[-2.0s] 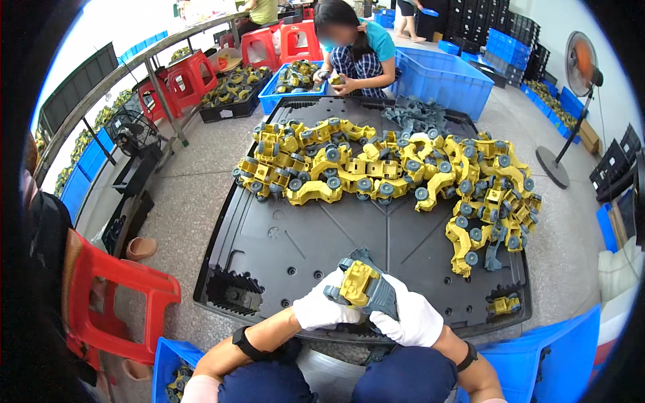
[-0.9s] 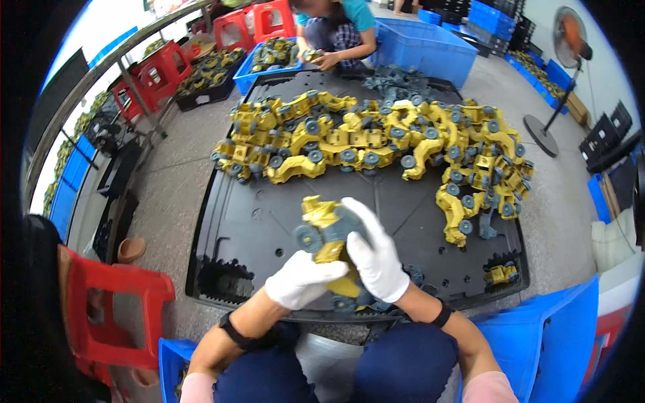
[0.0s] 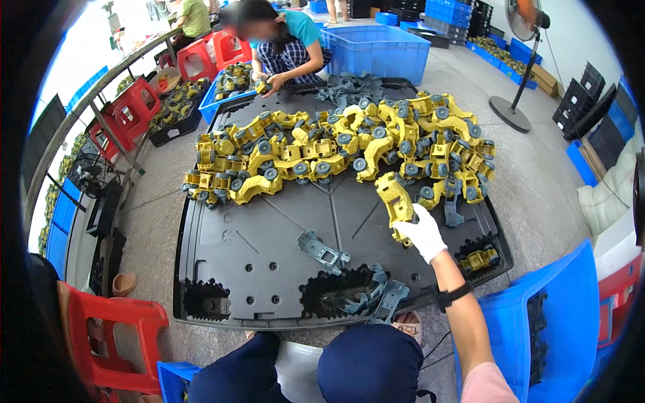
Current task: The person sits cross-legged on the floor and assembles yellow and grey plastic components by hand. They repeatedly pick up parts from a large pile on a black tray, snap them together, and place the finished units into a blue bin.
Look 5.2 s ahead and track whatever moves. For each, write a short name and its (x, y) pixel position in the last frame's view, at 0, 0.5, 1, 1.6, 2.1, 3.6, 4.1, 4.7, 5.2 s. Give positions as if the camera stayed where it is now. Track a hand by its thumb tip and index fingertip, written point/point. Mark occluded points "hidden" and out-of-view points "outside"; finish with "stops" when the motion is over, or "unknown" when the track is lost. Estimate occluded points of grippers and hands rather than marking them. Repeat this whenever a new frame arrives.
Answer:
yellow toy truck chassis: (396, 206) (268, 303) (254, 286) (266, 283) (267, 274) (290, 277) (292, 284) stops
grey plastic truck part: (322, 253) (322, 253) (311, 248) (292, 288) (328, 271) (319, 284) (319, 294) (321, 294) (316, 292)
left hand: outside (270, 320)/(281, 278) (261, 298)/(267, 274) (274, 303)/(278, 270) (272, 283)/(277, 254) (304, 306)/(293, 258) (304, 309)/(294, 264) (308, 316)/(300, 268) (307, 314)/(297, 266)
right hand: (394, 227)/(400, 212) (305, 330)/(288, 297) (322, 262)/(327, 252) (310, 309)/(297, 296) (316, 293)/(322, 271) (312, 302)/(321, 283) (313, 316)/(320, 292) (311, 313)/(324, 293) (306, 307)/(319, 286)

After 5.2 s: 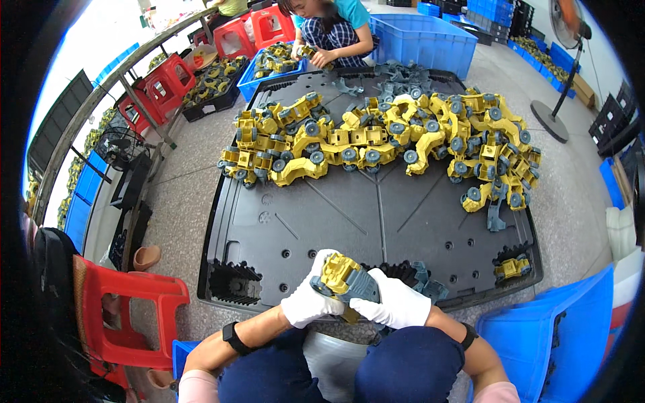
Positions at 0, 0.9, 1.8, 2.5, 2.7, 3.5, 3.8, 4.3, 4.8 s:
yellow toy truck chassis: (339, 278) (336, 271) (331, 271) (324, 268) (333, 255) (324, 235) (328, 254) (273, 264) hidden
grey plastic truck part: (361, 287) (366, 280) (361, 285) (354, 279) (357, 263) (330, 250) (336, 273) (272, 275) hidden
left hand: (347, 308)/(342, 258) (347, 299)/(341, 251) (347, 300)/(340, 252) (346, 301)/(335, 247) (352, 293)/(355, 246) (332, 269)/(328, 223) (348, 291)/(327, 233) (282, 298)/(261, 245) outside
right hand: (350, 303)/(362, 281) (356, 297)/(369, 263) (349, 308)/(362, 249) (343, 300)/(360, 242) (349, 274)/(359, 232) (331, 269)/(350, 221) (331, 290)/(352, 228) (345, 277)/(358, 234) (439, 257)/(443, 241)

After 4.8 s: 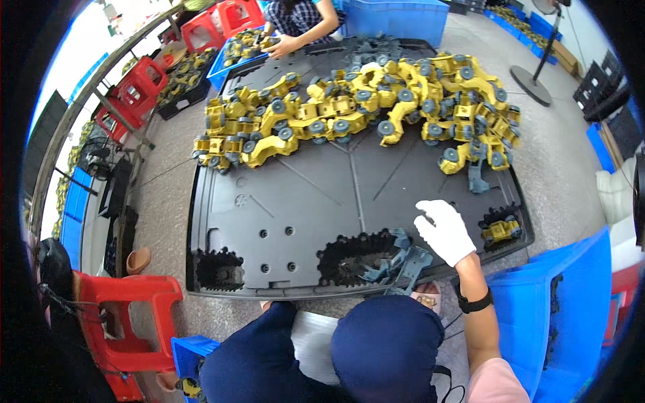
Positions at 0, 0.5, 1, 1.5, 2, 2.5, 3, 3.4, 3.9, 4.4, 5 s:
yellow toy truck chassis: (459, 156) (459, 156) (434, 149) (322, 222) (316, 224) (338, 225) (331, 233) (339, 227) (338, 230) (341, 235) (326, 215)
grey plastic truck part: (477, 175) (477, 175) (477, 175) (477, 175) (456, 173) (390, 185) (389, 219) (373, 235) (366, 241) (370, 242) (343, 206)
left hand: outside (189, 388)/(187, 391) (273, 263)/(272, 248) (328, 227)/(329, 220) (319, 231)/(323, 221) (351, 252)/(358, 219) (346, 267)/(356, 225) (350, 247)/(354, 215) (348, 230)/(358, 219) (368, 271)/(374, 240) (358, 260)/(365, 232)
right hand: (419, 222)/(421, 206) (441, 195)/(455, 176) (408, 178)/(416, 166) (365, 237)/(357, 219) (452, 195)/(455, 192) (370, 219)/(368, 211) (394, 242)/(390, 198) (354, 263)/(378, 209) (352, 267)/(373, 212) (355, 263)/(372, 206) (345, 210)/(343, 183)

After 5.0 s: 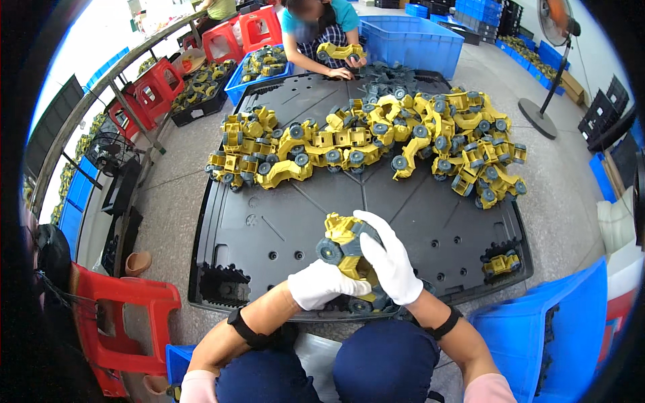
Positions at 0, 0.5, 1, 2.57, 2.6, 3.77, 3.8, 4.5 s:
yellow toy truck chassis: (347, 247) (151, 331) hidden hidden hidden hidden hidden hidden
grey plastic truck part: (364, 240) (166, 341) hidden hidden hidden hidden hidden hidden
yellow toy truck chassis: (501, 264) (501, 264) (501, 264) (489, 223) (478, 228) (307, 246) (310, 248) (358, 286)
grey plastic truck part: (415, 301) (415, 301) (415, 301) (415, 301) (415, 301) (410, 305) (410, 306) (394, 285)
left hand: (370, 289)/(378, 263) (164, 344)/(166, 328) (207, 348)/(205, 337) (302, 293)/(309, 287) (322, 287)/(329, 287) (301, 239)/(319, 230) (305, 241)/(322, 233) (366, 307)/(380, 279)
right hand: (363, 242)/(361, 216) (442, 251)/(444, 242) (448, 262)/(448, 256) (488, 242)/(498, 230) (476, 246)/(488, 233) (422, 292)/(429, 278) (420, 291)/(426, 280) (382, 302)/(384, 270)

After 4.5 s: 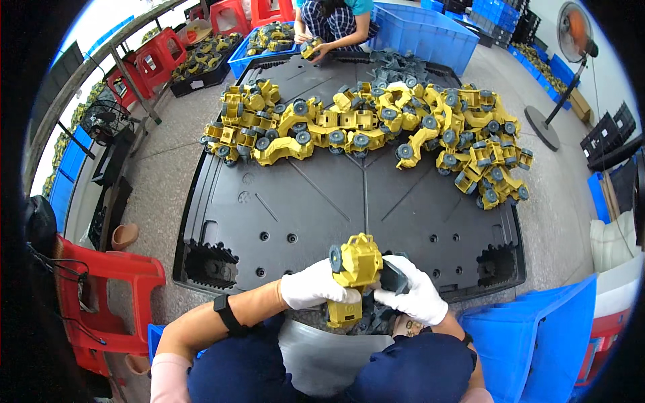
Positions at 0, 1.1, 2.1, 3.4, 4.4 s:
yellow toy truck chassis: (353, 277) (344, 253) (356, 257) hidden hidden
grey plastic truck part: (391, 279) (374, 272) (379, 267) hidden hidden
left hand: (361, 301)/(376, 271) (359, 271)/(347, 238) (368, 300)/(365, 245) outside (283, 292)/(288, 280)
right hand: (377, 295)/(381, 262) (358, 294)/(379, 253) (365, 287)/(384, 244) (383, 288)/(377, 279) (371, 324)/(360, 319)

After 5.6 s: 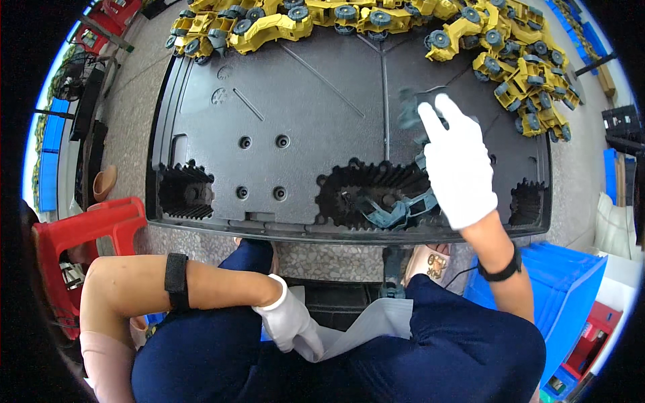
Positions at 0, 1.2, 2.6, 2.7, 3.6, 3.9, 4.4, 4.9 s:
grey plastic truck part: (420, 107) (487, 85) stops
grey plastic truck part: (393, 270) (448, 146) (441, 138) (447, 140) (468, 147) (461, 133) (444, 133) (448, 141)
yellow toy truck chassis: hidden outside (331, 86) (341, 94) (342, 108) (357, 126) (389, 125) (399, 113)
yellow toy truck chassis: (270, 27) (286, 6) (510, 21) (510, 21) (510, 21) (510, 21) hidden hidden
left hand: (284, 348)/(321, 353) (275, 30)/outside (307, 91)/(325, 72) (316, 89)/(332, 72) (339, 82)/(373, 97) (366, 118)/(388, 118) (402, 131)/(421, 108) (406, 156)/(410, 81)
right hand: (433, 150)/(422, 120) (448, 132)/(464, 106) (449, 152)/(455, 137) (457, 149)/(462, 137) (468, 139)/(468, 138) (467, 127)/(467, 109) (420, 164)/(425, 100) (460, 173)/(434, 168)

